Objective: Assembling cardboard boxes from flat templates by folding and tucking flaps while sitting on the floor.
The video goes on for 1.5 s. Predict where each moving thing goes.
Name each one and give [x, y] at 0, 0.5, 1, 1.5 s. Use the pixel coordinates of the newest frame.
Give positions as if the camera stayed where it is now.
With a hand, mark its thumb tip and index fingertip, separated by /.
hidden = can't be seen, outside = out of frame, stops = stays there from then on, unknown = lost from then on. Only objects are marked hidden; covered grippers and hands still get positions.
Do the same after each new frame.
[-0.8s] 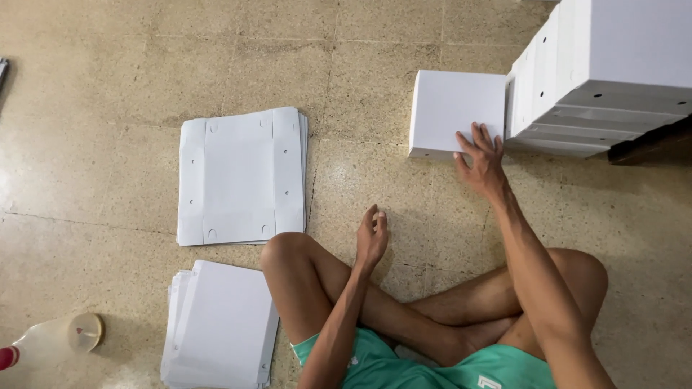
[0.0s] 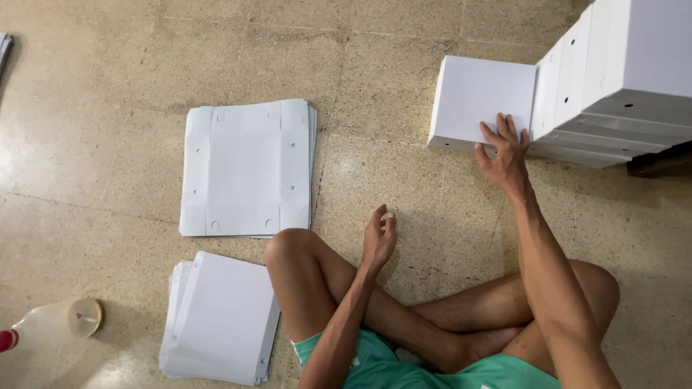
assembled white cardboard box: [484, 102] [484, 104] [472, 109] [472, 109]
left hand: [390, 213]/[384, 207] [295, 263]/[295, 242] unknown
right hand: [478, 146]/[480, 125] [472, 152]/[480, 131] [323, 142]/[322, 121] [275, 127]/[282, 89]

